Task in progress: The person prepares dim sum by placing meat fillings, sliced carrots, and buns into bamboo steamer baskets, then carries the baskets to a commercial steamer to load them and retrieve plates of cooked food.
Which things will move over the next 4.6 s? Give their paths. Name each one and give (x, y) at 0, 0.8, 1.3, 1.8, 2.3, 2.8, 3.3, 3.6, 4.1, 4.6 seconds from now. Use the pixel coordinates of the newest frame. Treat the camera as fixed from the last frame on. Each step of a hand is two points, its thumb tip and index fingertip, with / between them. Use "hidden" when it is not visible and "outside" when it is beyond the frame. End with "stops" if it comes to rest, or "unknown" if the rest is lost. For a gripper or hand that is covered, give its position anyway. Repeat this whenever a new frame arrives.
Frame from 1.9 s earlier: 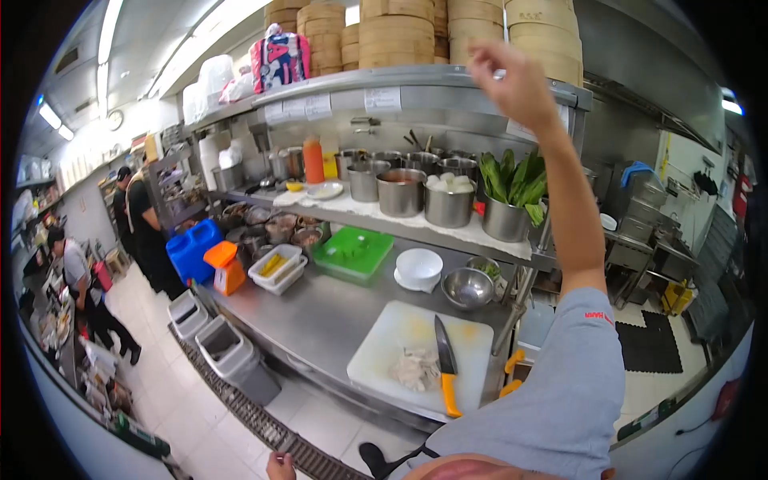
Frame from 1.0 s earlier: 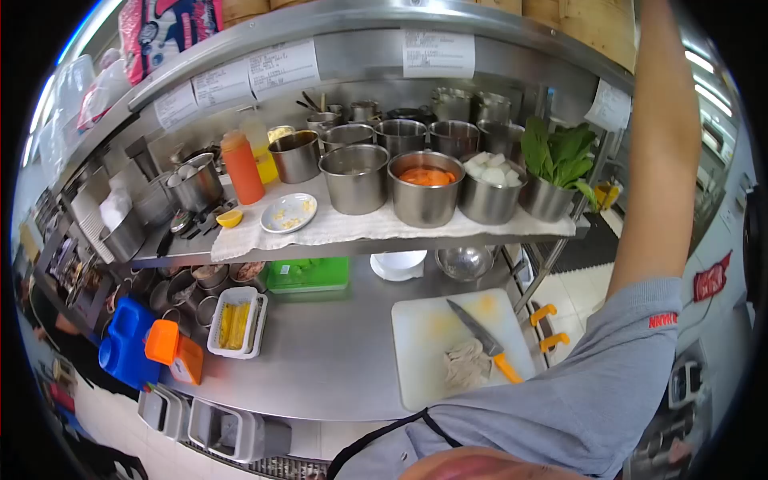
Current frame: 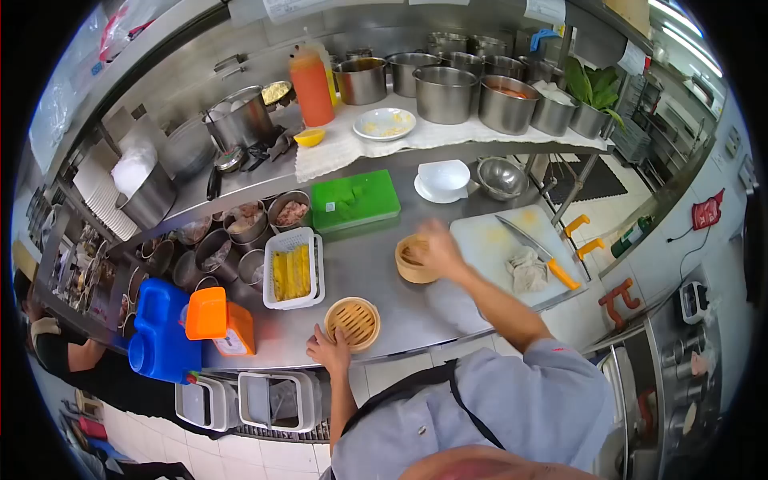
bamboo steamer basket: (353, 324) (352, 324) (352, 324) (352, 324) (352, 324) (352, 324) (375, 283) stops
white paper order ticket: hidden hidden hidden (562, 26) (625, 57) hidden hidden hidden (626, 53) (626, 53)
left hand: (337, 330)/(316, 328) (330, 358)/(322, 357) (352, 361)/(346, 360) (371, 349)/(365, 351) (352, 355)/(346, 359) (342, 339)/(331, 339) (384, 304)/(366, 294) (285, 215)/(270, 207) (192, 145)/(187, 144) (190, 136)/(189, 130)
right hand: (414, 248)/(419, 231) outside/(447, 4) (553, 15)/(547, 18) (574, 32)/(567, 35) (630, 59)/(627, 60) (632, 65)/(629, 59) (424, 287)/(417, 265) (476, 243)/(472, 224) (524, 316)/(527, 303) (519, 330)/(522, 317)

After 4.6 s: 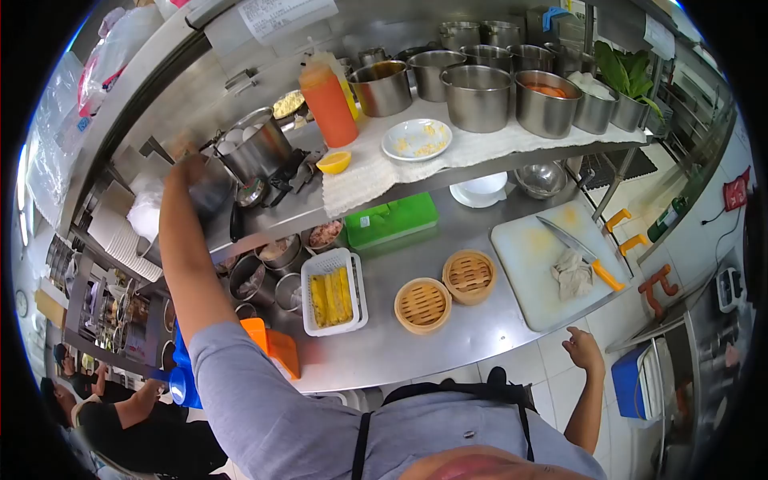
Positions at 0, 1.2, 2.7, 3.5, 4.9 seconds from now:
round perforated steamer liner: hidden (390, 301) (422, 307) stops
round perforated steamer liner: hidden (399, 299) (459, 271) stops
green plastic container lid: (390, 220) (390, 220) (386, 214) (410, 212) (396, 232)
clear plastic food container: (391, 232) (391, 232) (391, 232) (405, 225) (408, 236)
left hand: (204, 169)/(202, 163) (381, 283)/(377, 285) (393, 235)/(393, 225) (401, 202)/(403, 193) (446, 271)/(448, 255)
right hand: (567, 344)/(570, 329) (481, 306)/(476, 282) (454, 308)/(455, 297) (438, 232)/(429, 223) (451, 267)/(455, 255)

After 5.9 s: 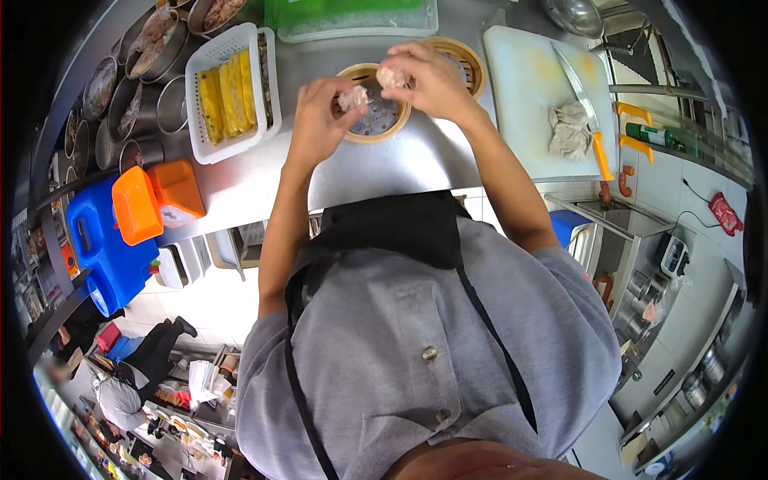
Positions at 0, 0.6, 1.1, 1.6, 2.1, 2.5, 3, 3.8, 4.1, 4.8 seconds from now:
green plastic container lid: (346, 12) (346, 12) outside outside outside outside outside outside outside outside
clear plastic food container: (355, 22) (355, 22) (355, 22) (355, 22) (355, 22) (355, 22) (355, 22) (355, 22) (355, 22) outside
pink meat dumpling: (391, 77) (372, 89) stops
pink meat dumpling: hidden hidden hidden (397, 8) (362, 115) stops
left hand: (364, 106)/(351, 86) (340, 25)/(329, 18) outside outside outside outside outside (333, 13)/(343, 9) (346, 32)/(349, 29) (332, 44)/(312, 35)
right hand: (386, 88)/(392, 68) (407, 54)/(414, 31) outside (400, 19)/outside (359, 132)/(370, 115) outside outside (417, 61)/(433, 55) (431, 16)/(441, 13) outside

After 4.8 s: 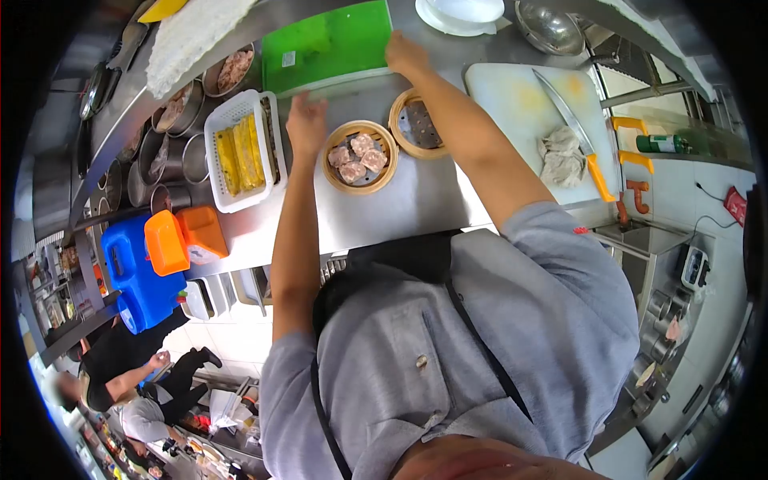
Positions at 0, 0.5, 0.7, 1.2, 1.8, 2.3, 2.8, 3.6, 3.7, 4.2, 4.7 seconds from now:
green plastic container lid: (326, 46) (343, 42) (347, 43) (338, 48) (346, 40) stops
clear plastic food container: (330, 60) (339, 57) (341, 59) (337, 63) (351, 56) stops
left hand: (324, 107)/(307, 99) (285, 83)/(285, 70) (281, 80)/(279, 72) (278, 67)/(273, 59) (278, 70)/(274, 72) (339, 45)/(330, 32) (335, 52)/(326, 33) (341, 59)/(332, 40) (340, 61)/(330, 41) (342, 62)/(333, 41) (347, 62)/(338, 41)
right hand: (389, 51)/(398, 45) (407, 50)/(412, 43) (457, 67)/(455, 63) (599, 69)/(591, 55) unknown

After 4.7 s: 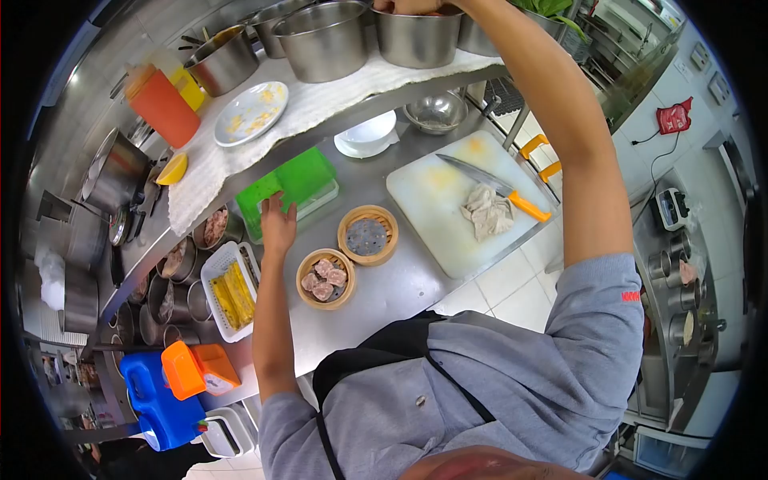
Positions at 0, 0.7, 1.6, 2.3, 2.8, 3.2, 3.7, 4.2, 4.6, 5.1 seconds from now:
orange carrot slices: hidden hidden outside outside (381, 121) (370, 207) (356, 233) (364, 232) (361, 232) (364, 246)
left hand: (292, 207)/(281, 192) (301, 200)/(289, 184) (300, 200)/(289, 186) (298, 205)/(285, 189) (355, 175)/(348, 150) (358, 215)/(356, 216) (348, 241)/(346, 245) (360, 239)/(353, 237) (357, 239)/(349, 237) (385, 408)/(377, 409)
right hand: (401, 16)/(390, 16) (419, 19)/(411, 19) outside (419, 9)/(417, 10) outside (372, 207)/(372, 211) (361, 223)/(366, 222) (376, 225)/(368, 218) (380, 232)/(373, 224) (387, 253)/(383, 246)

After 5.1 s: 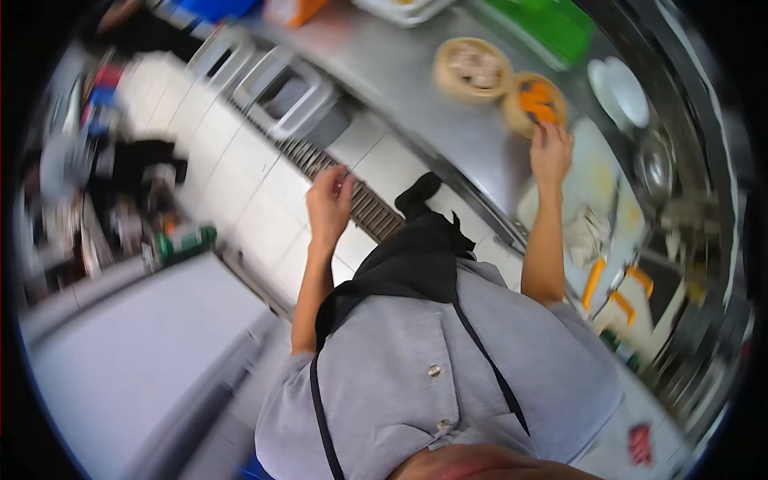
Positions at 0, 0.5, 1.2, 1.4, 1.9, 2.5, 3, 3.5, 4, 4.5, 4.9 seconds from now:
steel freezer door: hidden hidden (203, 449) (203, 449) (196, 454) outside outside stops
left hand: (350, 178)/(346, 169) (315, 421)/(308, 419) (363, 428)/(370, 426) (331, 428)/(337, 425) (252, 479)/(255, 479) outside outside (163, 470)/(161, 470) (145, 454)/(142, 452) stops
right hand: (538, 129)/(542, 123) (302, 383)/(292, 381) (252, 456)/(251, 457) (237, 469)/(235, 470) (185, 464)/(181, 460) (187, 474)/(187, 473) (152, 460)/(148, 458) (150, 462)/(148, 460) (152, 462)/(146, 459) (140, 453)/(136, 452) (143, 457)/(140, 455)

